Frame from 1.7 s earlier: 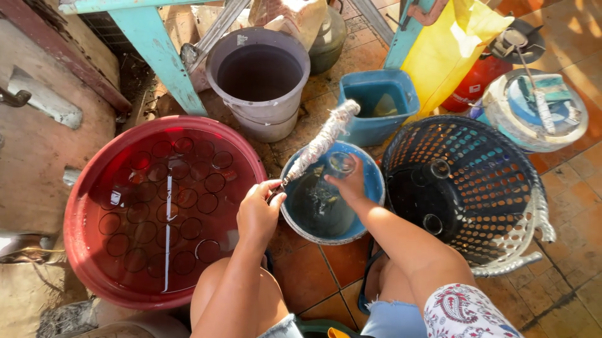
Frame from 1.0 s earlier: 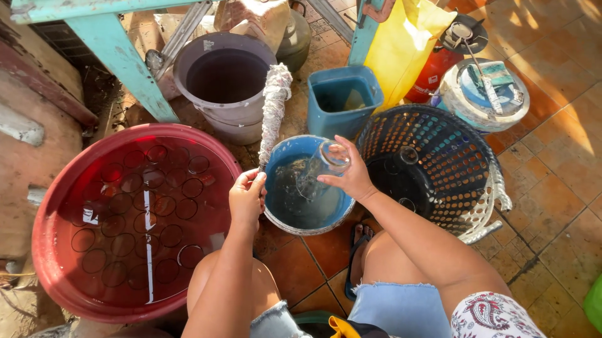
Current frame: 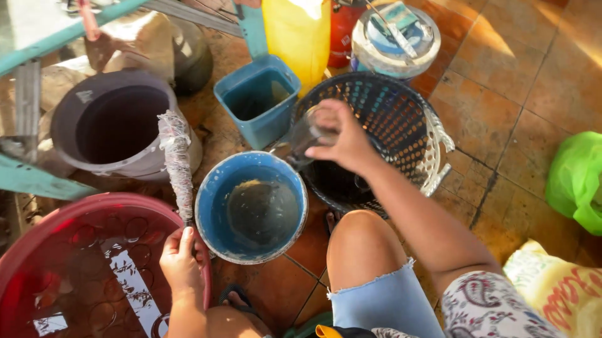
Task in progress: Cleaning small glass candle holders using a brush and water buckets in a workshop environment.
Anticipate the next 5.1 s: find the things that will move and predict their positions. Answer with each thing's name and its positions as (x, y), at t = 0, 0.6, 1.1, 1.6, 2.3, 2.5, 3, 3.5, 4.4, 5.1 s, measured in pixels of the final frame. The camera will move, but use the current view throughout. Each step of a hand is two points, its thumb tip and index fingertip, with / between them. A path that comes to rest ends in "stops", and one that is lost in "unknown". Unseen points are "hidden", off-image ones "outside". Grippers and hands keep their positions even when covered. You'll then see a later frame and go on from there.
string-wrapped bottle brush: (179, 171) (190, 178) (191, 176) (191, 175) (202, 187) (203, 182) (199, 182) (184, 194) (216, 222) (228, 235)
clear glass candle holder: (309, 137) (337, 161) (336, 172) stops
clear glass candle holder: (346, 131) (346, 131) (346, 131) (346, 131) (338, 140) (341, 128) (289, 141) (261, 192) (276, 195) (265, 187)
left hand: (190, 230)/(191, 231) (190, 231)/(190, 231) (192, 226)/(191, 227) (195, 224)/(192, 227) (197, 238)/(195, 235) (196, 233)/(193, 231) (194, 237)/(193, 237) (184, 243)/(181, 242) (206, 254)/(206, 245) (215, 299)/(218, 282)
right hand: (308, 153)/(320, 107) (333, 175)/(334, 147) (340, 184)/(331, 162) (326, 162)/(336, 149) (334, 148)/(339, 126) (340, 135)/(354, 117) (317, 140)/(311, 157) (260, 213)/(267, 182) (267, 182)/(278, 194) (270, 170)/(252, 188)

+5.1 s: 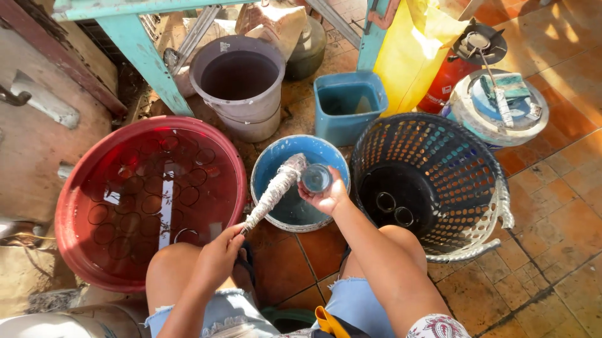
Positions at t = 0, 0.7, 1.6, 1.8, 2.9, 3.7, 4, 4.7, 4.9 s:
string-wrapped bottle brush: (272, 194) (288, 209) (249, 200) (251, 195) (288, 188) (288, 208) (283, 175) (293, 212) (278, 189)
clear glass candle holder: (316, 178) (311, 179) (310, 169) (309, 159) (320, 173) (326, 166) (315, 170) (325, 162) (318, 167)
left hand: (239, 236)/(246, 227) (242, 256)/(253, 229) (206, 253)/(212, 229) (217, 233)/(226, 217) (253, 236)/(262, 212) (244, 257)/(256, 230) (247, 225)/(255, 200) (248, 261)/(257, 236) (243, 239)/(251, 216)
right hand: (329, 165)/(306, 173) (321, 164)/(305, 174) (320, 170)/(303, 172) (321, 175)/(311, 157) (327, 163)/(317, 168) (336, 163)/(325, 157) (334, 164)/(309, 162) (331, 165)/(331, 158) (326, 162)/(320, 160)

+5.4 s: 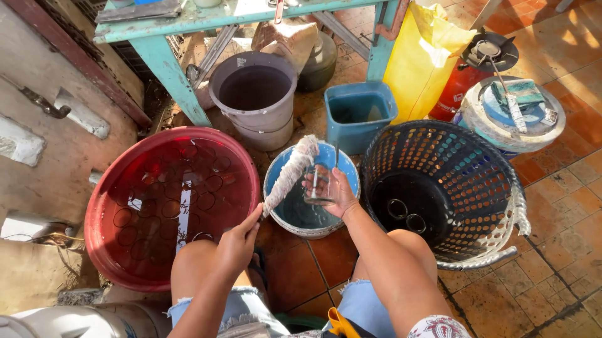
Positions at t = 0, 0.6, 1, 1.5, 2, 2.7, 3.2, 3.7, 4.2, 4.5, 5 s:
string-wrapped bottle brush: (287, 178) (295, 180) (296, 193) (290, 197) (295, 204) (290, 183) (297, 182) (288, 200) (281, 181) (268, 162) (275, 165)
clear glass candle holder: (322, 175) (318, 182) (328, 175) (322, 176) (328, 171) (324, 177) (327, 176) (329, 175) (323, 176) (320, 194) (316, 191)
left hand: (256, 229)/(263, 206) (259, 227)/(268, 204) (259, 240)/(267, 217) (251, 245)/(259, 221) (253, 252)/(261, 229) (257, 229)/(265, 207) (263, 235)/(269, 213) (256, 254)/(260, 230) (251, 225)/(255, 207) (249, 206)/(251, 189) (253, 204)/(256, 189)
right hand: (334, 166)/(318, 166) (332, 166)/(315, 172) (338, 164)/(320, 167) (331, 167)/(314, 172) (340, 164)/(322, 160) (334, 167)/(321, 171) (347, 167)/(323, 168) (352, 165)/(322, 168) (338, 170)/(320, 169) (310, 198)/(332, 182) (312, 219)/(307, 191)

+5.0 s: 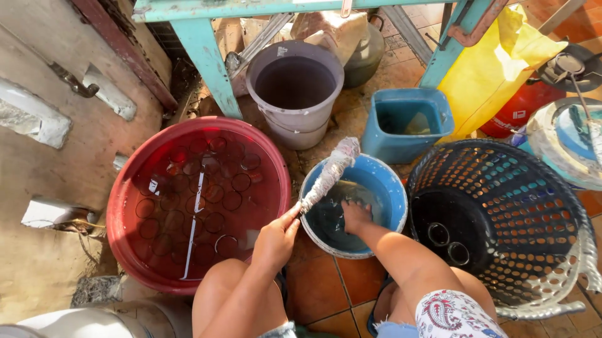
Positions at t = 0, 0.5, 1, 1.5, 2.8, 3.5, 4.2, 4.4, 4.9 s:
string-wrapped bottle brush: (325, 180) (314, 175) (322, 196) (353, 212) (374, 192) (373, 205) (362, 213) (357, 210) (332, 207)
clear glass candle holder: (352, 202) (359, 216) (382, 183) (375, 189) (391, 170) (401, 180) (403, 178) (407, 179) (411, 177)
left hand: (297, 222)/(301, 204) (289, 214)/(292, 199) (282, 227)/(286, 214) (317, 234)/(318, 222) (352, 252)/(347, 261) (326, 246)/(330, 232) (330, 267)/(323, 274) (324, 264)/(322, 267) (281, 245)/(273, 223)
right hand: (346, 232)/(342, 201) (349, 204)/(357, 214) (391, 212)/(395, 170) (394, 206)/(371, 174) (411, 165)/(418, 154) (421, 168)/(407, 156) (422, 168)/(429, 166) (428, 167)/(433, 161) (434, 168)/(440, 164)

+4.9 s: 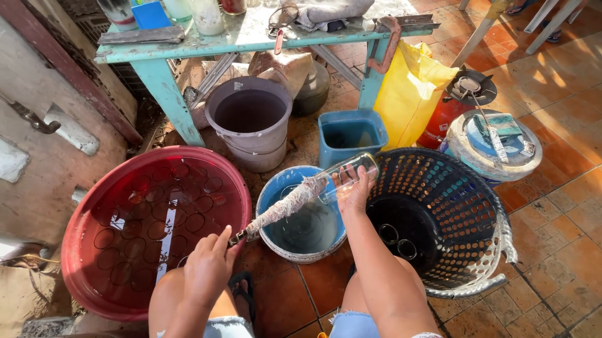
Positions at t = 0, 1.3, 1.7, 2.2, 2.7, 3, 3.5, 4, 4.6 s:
string-wrapped bottle brush: (279, 208) (258, 176) (276, 173) (274, 166) (277, 162) (276, 160) (269, 167) (281, 171) (281, 173)
clear glass candle holder: (346, 178) (329, 203) (305, 223) (306, 200) (302, 196) (290, 203) (427, 174) (398, 203) (378, 215)
left hand: (234, 247)/(226, 227) (229, 210)/(229, 200) (242, 206)/(246, 197) (241, 203)/(244, 193) (247, 198)/(245, 192) (245, 199)/(243, 191) (236, 204)/(235, 196) (252, 200)/(249, 194) (251, 199)/(249, 193)
right hand: (361, 167)/(369, 166) (320, 190)/(351, 198) (311, 207)/(323, 227) (298, 203)/(321, 182) (292, 212)/(312, 182) (287, 219)/(295, 186) (415, 184)/(442, 150) (391, 204)/(413, 192) (373, 221)/(385, 205)

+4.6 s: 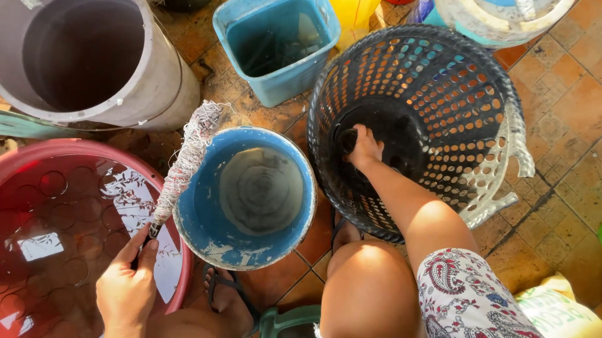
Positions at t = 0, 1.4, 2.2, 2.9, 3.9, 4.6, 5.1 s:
string-wrapped bottle brush: (183, 169) (188, 201) (259, 142) (230, 166) (227, 145) (233, 164) (246, 195)
clear glass candle holder: hidden hidden hidden (147, 285) (142, 253) (118, 247) (86, 238)
left hand: (150, 243)/(146, 227) (186, 270)/(178, 246) (109, 288)/(116, 277) (157, 289)/(163, 283) (123, 277)/(131, 275) unknown
right hand: (344, 156)/(354, 128) (256, 218)/(257, 175) (276, 183)/(274, 174) (257, 208)/(265, 180) (260, 192)/(262, 170) (245, 208)/(251, 175) (249, 238)/(245, 221)

